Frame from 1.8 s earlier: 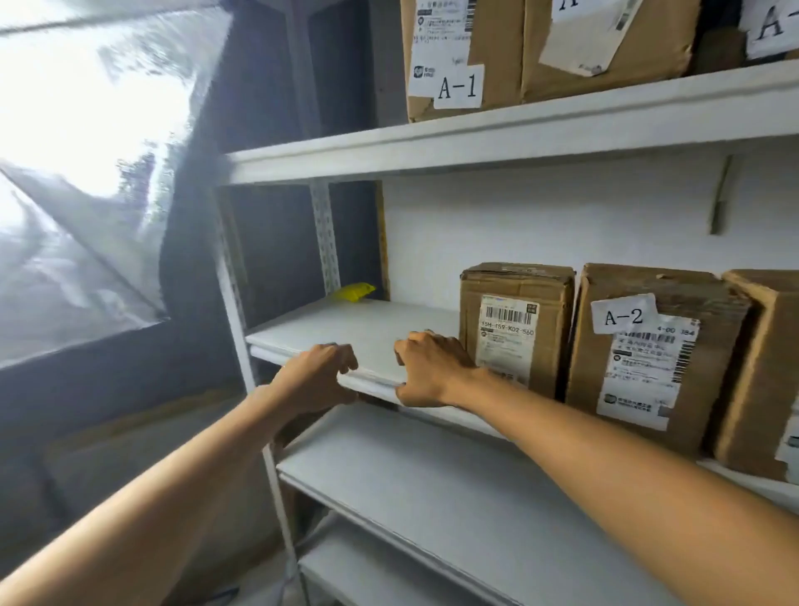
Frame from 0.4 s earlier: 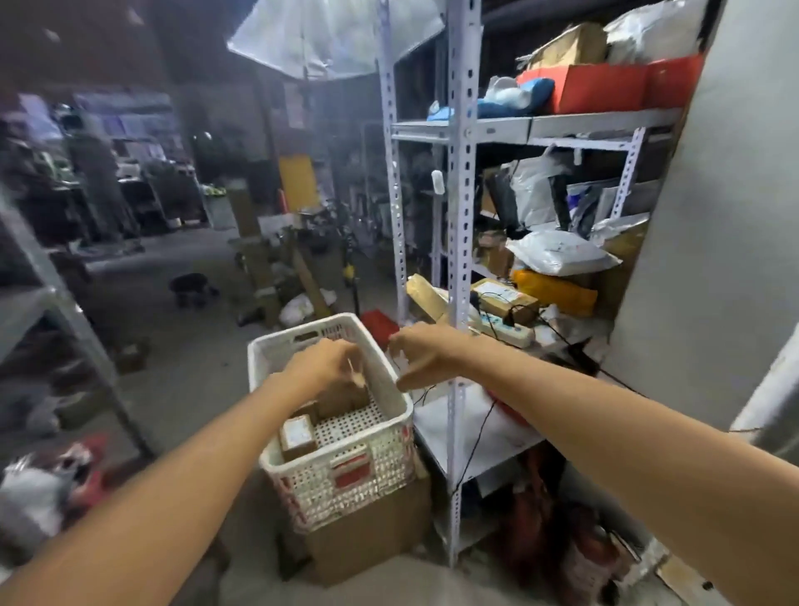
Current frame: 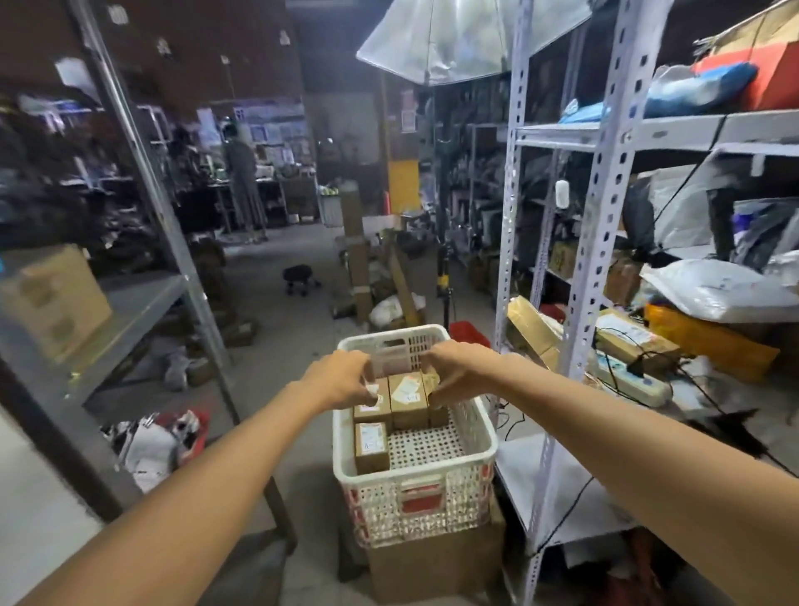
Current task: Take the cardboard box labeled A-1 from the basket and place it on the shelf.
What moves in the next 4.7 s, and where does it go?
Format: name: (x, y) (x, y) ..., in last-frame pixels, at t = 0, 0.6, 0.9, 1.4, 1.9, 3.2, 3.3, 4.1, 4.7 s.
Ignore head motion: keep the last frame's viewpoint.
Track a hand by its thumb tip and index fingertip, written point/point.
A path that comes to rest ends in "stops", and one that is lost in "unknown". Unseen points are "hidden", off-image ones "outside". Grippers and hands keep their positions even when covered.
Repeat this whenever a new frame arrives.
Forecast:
small cardboard box labeled A-1: (371, 446) (371, 446) (371, 446) (371, 446) (371, 446) (420, 333) (429, 329) (643, 503) outside
left hand: (380, 398)/(374, 379) (377, 349)/(372, 339) (365, 333)/(363, 328) (365, 379)/(366, 376) (376, 416)/(372, 414) (393, 333)/(391, 328) (402, 331)/(399, 324) (599, 462)/(630, 445) outside
right hand: (430, 398)/(418, 375) (427, 346)/(427, 335) (401, 328)/(406, 322) (395, 368)/(398, 362) (373, 431)/(386, 426) (423, 338)/(430, 325) (432, 333)/(439, 321) (671, 551)/(691, 542) outside

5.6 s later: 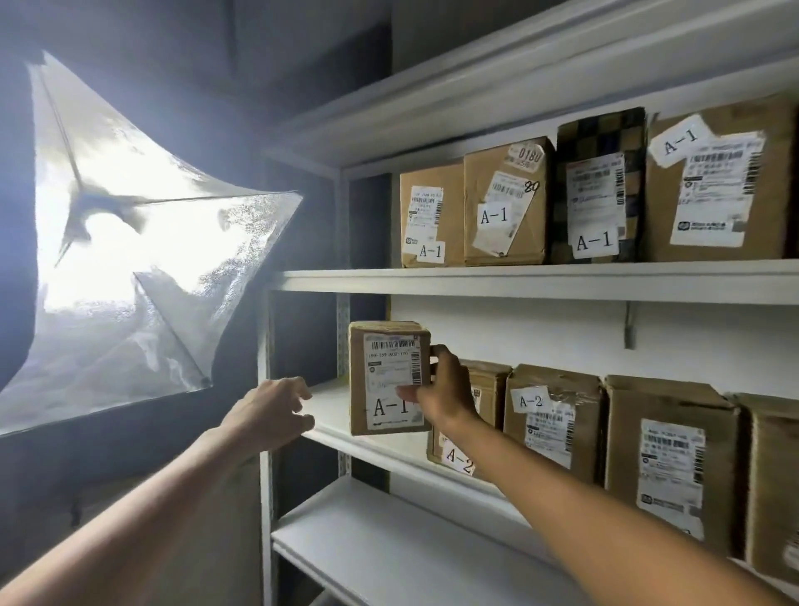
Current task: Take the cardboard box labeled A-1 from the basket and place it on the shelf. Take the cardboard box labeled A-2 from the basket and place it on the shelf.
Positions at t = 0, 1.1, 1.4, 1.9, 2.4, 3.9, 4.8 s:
small cardboard box labeled A-1: (388, 379) (354, 235) (354, 236) (366, 236) (375, 239) hidden hidden
left hand: (309, 416)/(312, 394) (320, 253)/(323, 243) (338, 253)/(337, 246) (367, 259)/(364, 246) (297, 276)/(286, 275) unknown
right hand: (399, 392)/(421, 357) (367, 241)/(393, 213) (375, 240)/(379, 195) (398, 195)/(409, 180) (322, 271)/(328, 262) unknown

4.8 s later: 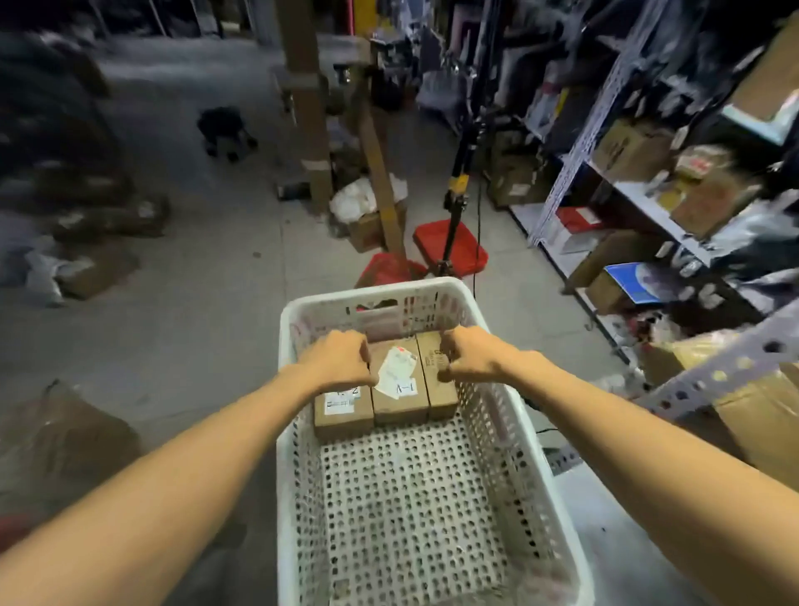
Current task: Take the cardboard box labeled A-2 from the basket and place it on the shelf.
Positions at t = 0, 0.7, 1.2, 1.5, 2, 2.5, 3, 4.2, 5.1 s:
narrow taped cardboard box labeled A-2: (437, 375) (434, 361) (437, 340) (416, 309) (415, 295) (535, 367) hidden hidden hidden
left hand: (375, 378)/(367, 365) (395, 402)/(390, 392) (389, 376)/(384, 368) (375, 331)/(368, 321) (340, 311)/(334, 294) (383, 394)/(385, 369) outside unknown
right hand: (442, 377)/(457, 365) (422, 388)/(443, 360) (435, 372)/(461, 335) (429, 338)/(451, 299) (445, 344)/(454, 292) (587, 450)/(614, 388) unknown

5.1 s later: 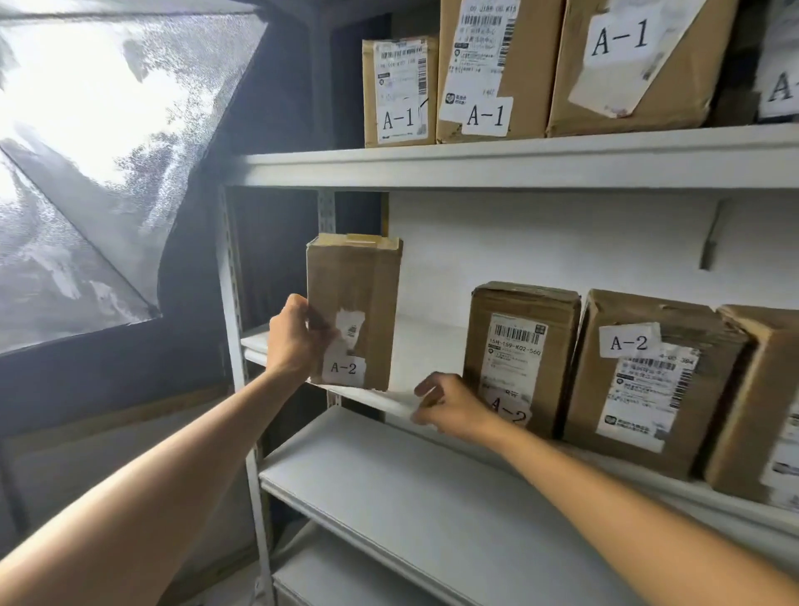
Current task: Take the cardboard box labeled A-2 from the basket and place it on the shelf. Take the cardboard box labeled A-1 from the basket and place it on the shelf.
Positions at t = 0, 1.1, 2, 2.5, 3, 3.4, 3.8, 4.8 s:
narrow taped cardboard box labeled A-2: (353, 312) (427, 327) (439, 328) stops
left hand: (330, 329)/(318, 320) (414, 351)/(393, 326) outside unknown
right hand: (408, 418)/(416, 393) (454, 457)/(461, 430) outside/(217, 561) unknown

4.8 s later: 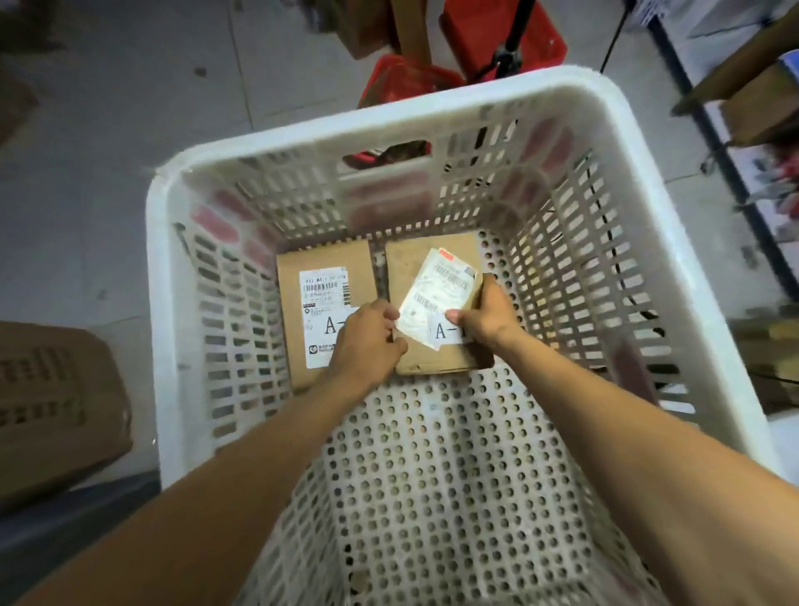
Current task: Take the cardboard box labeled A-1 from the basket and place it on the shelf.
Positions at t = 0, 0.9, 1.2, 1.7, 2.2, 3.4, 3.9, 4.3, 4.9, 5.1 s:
cardboard box labeled A-1 with slanted shipping label: (437, 304) (476, 479) outside hidden hidden hidden hidden hidden hidden hidden
left hand: (402, 340)/(399, 317) (459, 499)/(414, 433) outside/(302, 565) unknown
right hand: (447, 316)/(468, 286) (494, 482)/(518, 386) outside/(713, 437) unknown

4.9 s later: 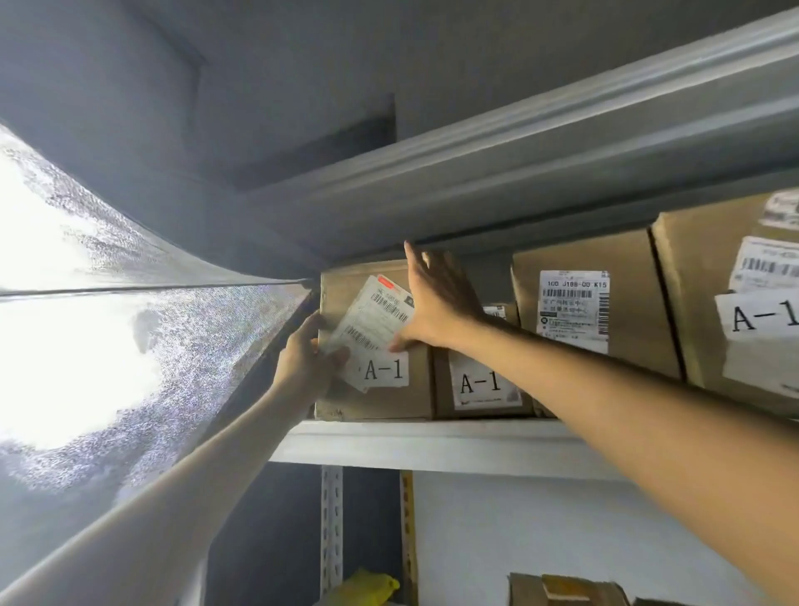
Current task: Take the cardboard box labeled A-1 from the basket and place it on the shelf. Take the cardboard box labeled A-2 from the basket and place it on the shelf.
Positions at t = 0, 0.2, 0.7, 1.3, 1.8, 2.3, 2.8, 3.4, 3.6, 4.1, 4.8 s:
cardboard box labeled A-1 with slanted shipping label: (375, 341) (378, 344) (411, 346) (422, 347) (725, 397) (725, 397) hidden hidden hidden hidden hidden
left hand: (341, 350)/(345, 326) (346, 352)/(349, 328) (385, 352)/(373, 325) (380, 364)/(360, 327) (258, 542)/(254, 521) unknown
right hand: (385, 350)/(409, 237) (400, 347)/(404, 263) (438, 336)/(431, 272) (421, 322)/(425, 299) (346, 537)/(332, 486) unknown

